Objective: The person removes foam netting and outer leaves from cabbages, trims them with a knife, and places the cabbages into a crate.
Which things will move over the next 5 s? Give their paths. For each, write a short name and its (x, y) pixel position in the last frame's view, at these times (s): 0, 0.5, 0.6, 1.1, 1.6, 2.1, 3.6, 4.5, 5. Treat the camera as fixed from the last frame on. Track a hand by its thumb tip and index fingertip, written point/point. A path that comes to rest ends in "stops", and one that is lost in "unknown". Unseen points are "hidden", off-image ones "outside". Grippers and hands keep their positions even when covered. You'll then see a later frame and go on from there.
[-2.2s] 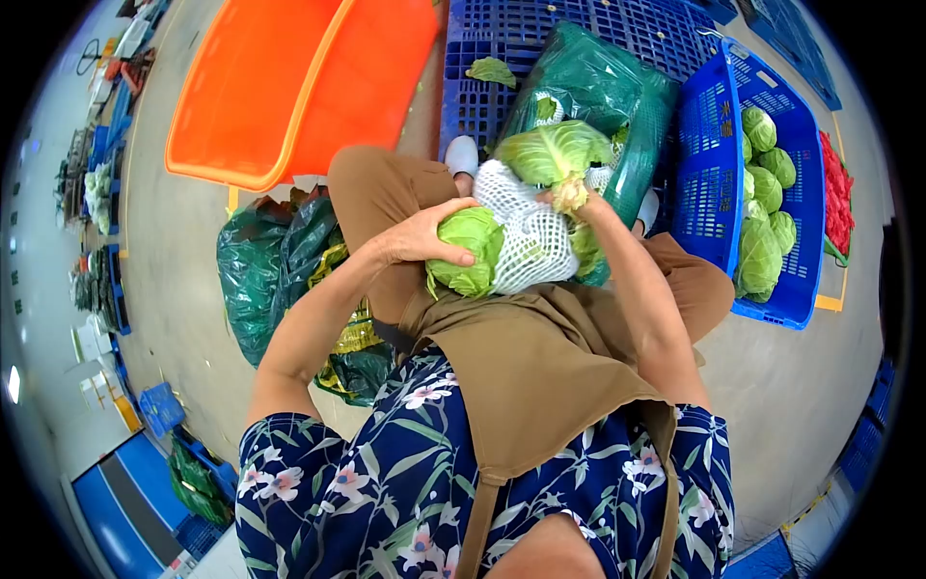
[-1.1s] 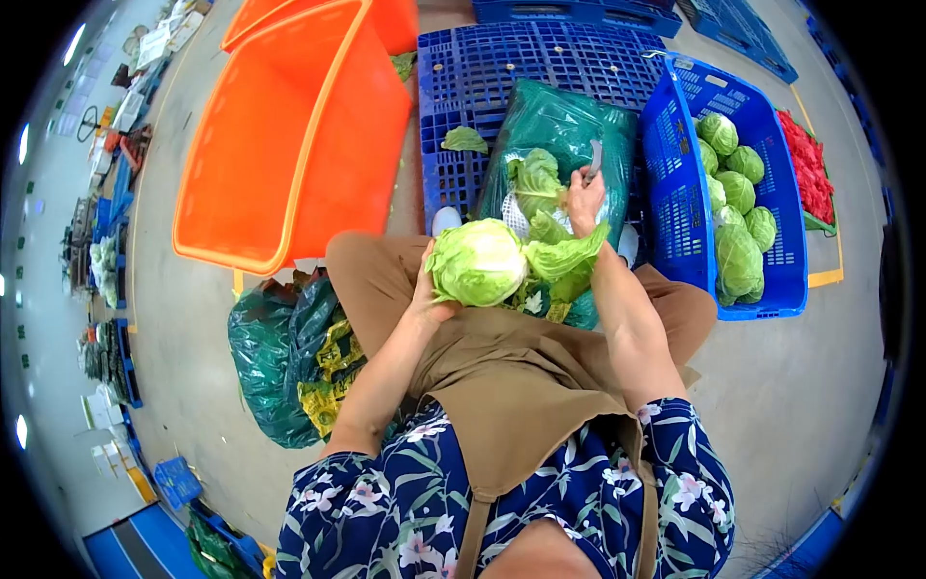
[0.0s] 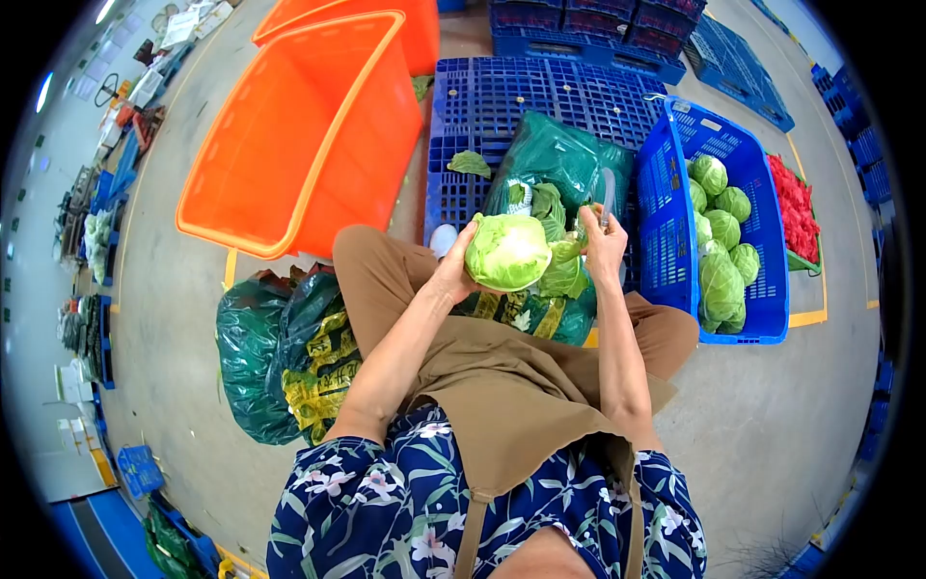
green cabbage: (508, 252) (535, 250) (543, 253) (545, 239) (529, 227) (499, 217) (501, 263) (479, 349) (484, 356)
curved knife with wooden handle: (606, 203) (580, 239) (585, 240) (587, 236) (588, 233) (594, 202) (566, 256) (523, 333) (529, 337)
left hand: (471, 216)/(507, 224) (540, 201)/(528, 183) (567, 242)/(563, 208) (502, 137)/(521, 147) (543, 203)/(545, 191) (478, 205)/(513, 204) (511, 213)/(513, 213) (479, 290)/(508, 307) (494, 298)/(514, 308)
right hand: (585, 211)/(590, 210) (577, 258)/(551, 239) (580, 256)/(555, 235) (599, 253)/(566, 237) (578, 234)/(568, 227) (565, 238)/(580, 211) (560, 241)/(537, 253) (547, 327)/(554, 328) (555, 320)/(559, 318)

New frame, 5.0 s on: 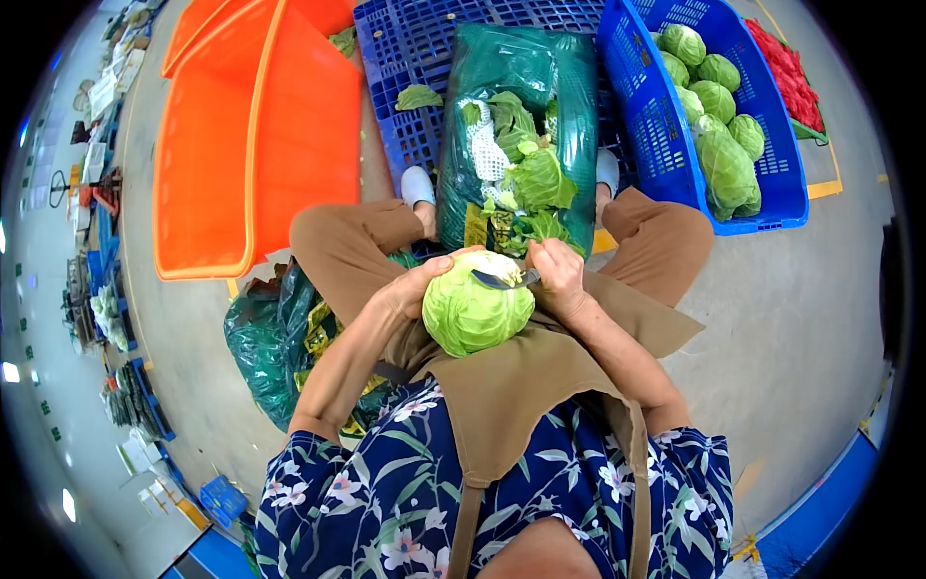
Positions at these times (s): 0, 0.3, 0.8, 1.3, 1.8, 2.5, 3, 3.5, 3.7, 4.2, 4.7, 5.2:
green cabbage: (476, 303) (476, 336) (497, 230) (695, 158) (772, 191) (749, 141) stops
green cabbage: hidden hidden hidden hidden hidden (469, 111) (469, 111) (469, 112) (479, 97) (477, 138) (471, 174) (468, 193)
curved knife with wooden handle: (506, 281) (553, 237) (553, 186) (670, 188) (735, 195) (522, 114) (514, 116) (500, 110) (518, 95) (545, 118) (560, 162) (531, 176)
white foam net: hidden hidden hidden hidden hidden (470, 113) (470, 113) (469, 114) (479, 92) (476, 120) (487, 186) (484, 194)
left hand: (449, 253)/(485, 250) (431, 302)/(495, 281) (435, 188)/(487, 202) (552, 119)/(558, 130) (505, 181)/(499, 176) (531, 156)/(531, 149) (456, 119)/(448, 131) (461, 108)/(452, 119) (471, 104)/(455, 97) (434, 137)/(433, 128) (429, 162)/(429, 152) (451, 203)/(442, 181)
right hand: (532, 254)/(535, 252) (555, 239)/(557, 236) (532, 214)/(527, 207) (724, 182)/(700, 150) (763, 192)/(739, 170) (504, 121)/(506, 124) (496, 126)/(495, 122) (487, 120)/(487, 115) (502, 110)/(503, 93) (518, 124)/(522, 117) (528, 156)/(530, 154) (508, 178)/(500, 174)

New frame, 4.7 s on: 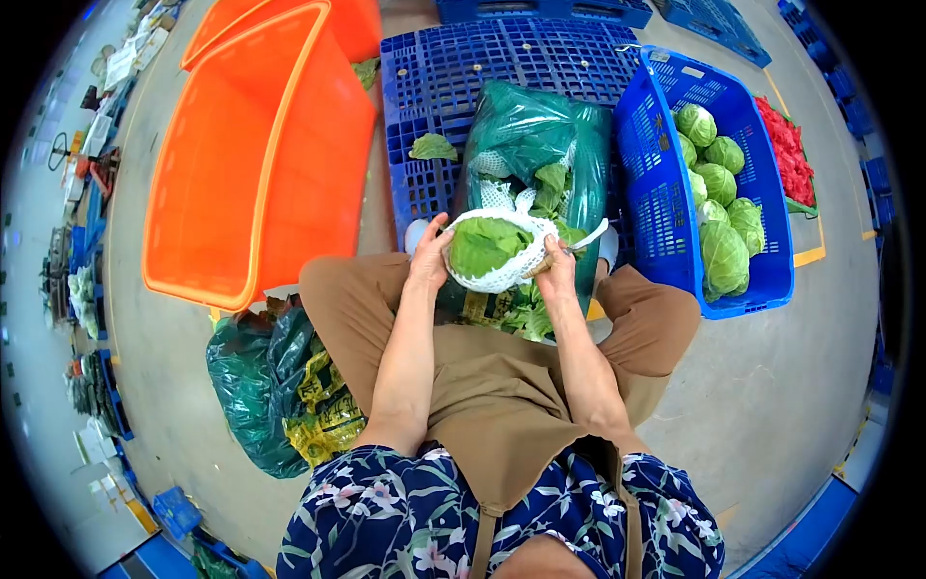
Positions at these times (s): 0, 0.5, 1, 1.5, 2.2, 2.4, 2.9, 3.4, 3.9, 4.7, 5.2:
green cabbage: (492, 249) (483, 264) (483, 263) (475, 267) (465, 273) (460, 268) (475, 283) (484, 285) (461, 212) (471, 258) (461, 324)
curved knife with wooden handle: (576, 245) (542, 251) hidden hidden (529, 260) (537, 247) (456, 239) (496, 240) (529, 219) (532, 238) (530, 277)
white foam net: (506, 263) (498, 267) (496, 272) (490, 267) (507, 282) (504, 272) (504, 279) (504, 289) (504, 300) stops
left hand: (450, 228)/(449, 216) (463, 270)/(458, 247) (488, 255)/(493, 241) (470, 265)/(473, 246) (458, 272)/(447, 250) (453, 268)/(441, 244) (480, 304)/(467, 256) (475, 304)/(472, 260) (447, 230)/(463, 217) (440, 265)/(448, 216) (402, 308)/(455, 263)
right hand: (547, 236)/(547, 232) (520, 250)/(512, 245) (512, 255)/(503, 252) (500, 256)/(485, 248) (531, 274)/(541, 269) (527, 258)/(541, 256) (459, 256)/(459, 237) (502, 251)/(509, 247) (515, 232)/(518, 237) (509, 291)/(513, 223) (546, 291)/(522, 269)

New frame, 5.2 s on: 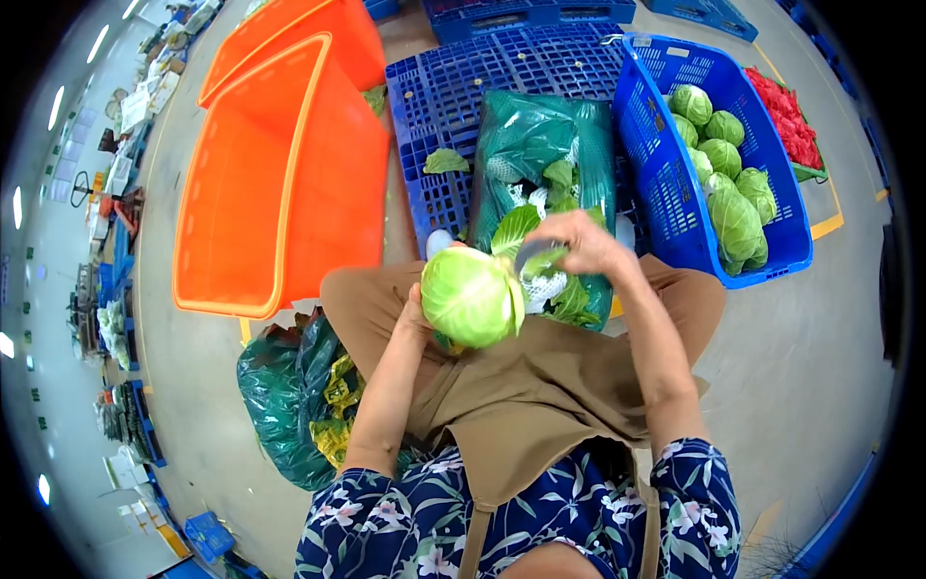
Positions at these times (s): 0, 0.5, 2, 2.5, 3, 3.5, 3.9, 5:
green cabbage: (470, 297) (473, 335) (492, 364) (488, 364) (492, 371) (487, 362) (632, 275) (719, 157)
curved knife with wooden handle: (535, 252) (511, 263) (542, 273) (516, 360) (518, 360) (571, 297) (558, 260) (533, 196)
left hand: (413, 287)/(463, 247) (410, 309)/(464, 289) (448, 351)/(496, 314) (451, 351)/(493, 319) (459, 359)/(487, 324) (439, 342)/(476, 315) (585, 238)/(582, 204) (485, 222)/(479, 224)
right hand: (553, 264)/(526, 243) (506, 323)/(508, 270) (558, 290)/(568, 282) (540, 356)/(542, 356) (546, 346)/(549, 349) (543, 324)/(549, 327) (678, 267)/(650, 245) (520, 206)/(523, 206)

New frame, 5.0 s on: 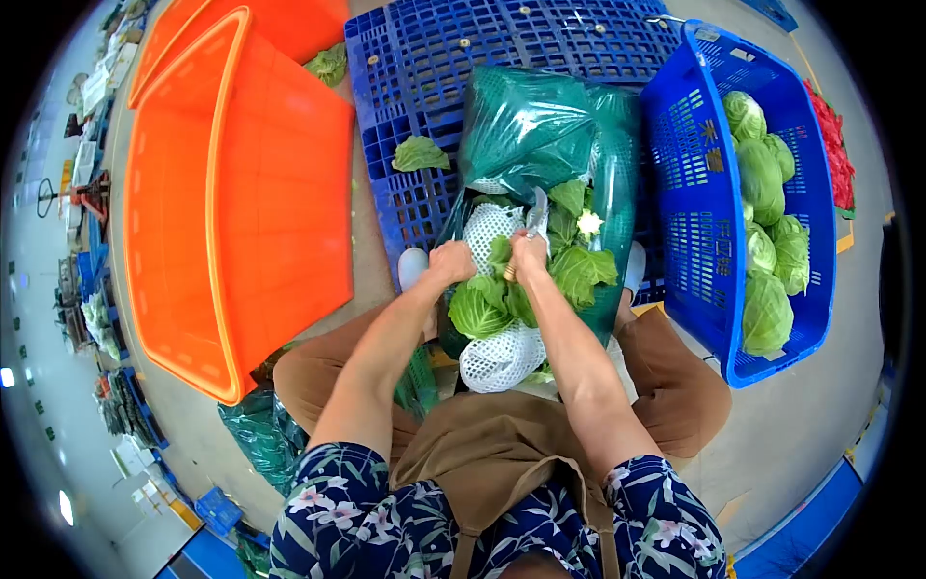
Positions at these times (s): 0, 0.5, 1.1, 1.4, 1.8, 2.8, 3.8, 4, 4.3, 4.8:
green cabbage: (492, 234) (495, 236) (455, 279) (500, 334) (539, 368) (481, 475) (439, 499) (442, 496) (461, 484) (461, 481)
curved knife with wooden handle: (531, 224) (531, 247) (583, 322) (574, 360) (539, 430) (566, 382) (447, 504) (470, 490) (517, 403) (471, 429)
white foam net: (492, 232) (494, 235) (474, 291) (501, 367) (521, 404) (518, 467) (461, 502) (475, 525) (510, 472) (507, 497)
left hand: (468, 259)/(461, 258) (473, 224)/(471, 228) (397, 290)/(428, 245) (436, 355)/(433, 321) (438, 386)/(420, 374) (486, 522)/(480, 501) (443, 435)/(460, 431) (434, 442)/(454, 439) (440, 493)/(463, 444) (453, 416)/(456, 396)
right hand: (514, 238)/(517, 235) (514, 257)/(519, 230) (543, 337)/(541, 273) (583, 352)/(559, 296) (623, 404)/(580, 333) (538, 405)/(498, 391) (444, 516)/(455, 496) (468, 492)/(478, 489) (501, 423)/(512, 421) (457, 464)/(467, 440)

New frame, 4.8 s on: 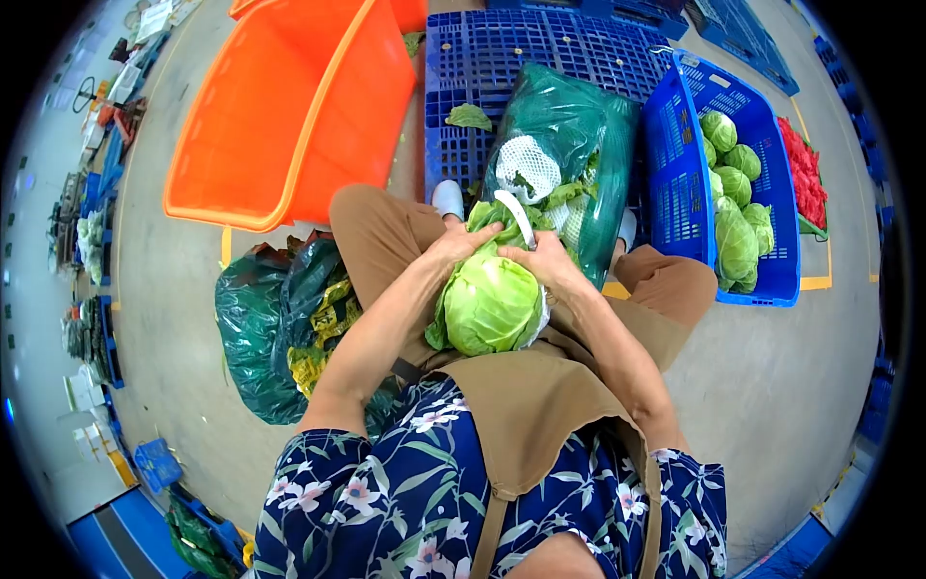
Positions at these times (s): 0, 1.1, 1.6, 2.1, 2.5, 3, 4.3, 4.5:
green cabbage: (492, 304) (481, 309) (496, 304) (491, 305) (475, 301) (474, 292) (514, 227) (512, 223)
curved knife with wooden handle: (519, 220) hidden (532, 225) (527, 218) (597, 206) (560, 204) (547, 197) (544, 201)
white foam net: (540, 311) (545, 306) (569, 314) (566, 312) (550, 276) (543, 184) (552, 133) (552, 133)
bunch of outer cabbage leaves: hidden (451, 226) (449, 255) (460, 250) (530, 211) (512, 192) stops
loose cabbage leaf: hidden hidden hidden hidden hidden hidden (570, 232) (570, 206)
left hand: (500, 224)/(496, 228) (498, 284)/(494, 261) (506, 280)/(506, 261) (516, 285)/(509, 268) (458, 283)/(464, 254) (445, 261)/(466, 240) (515, 242)/(511, 201) (513, 233)/(507, 198)
right hand: (503, 252)/(508, 248) (491, 258)/(481, 244) (519, 260)/(515, 254) (520, 255)/(525, 251) (573, 231)/(574, 232) (536, 234)/(553, 222) (561, 208)/(549, 205) (565, 180)/(557, 174)

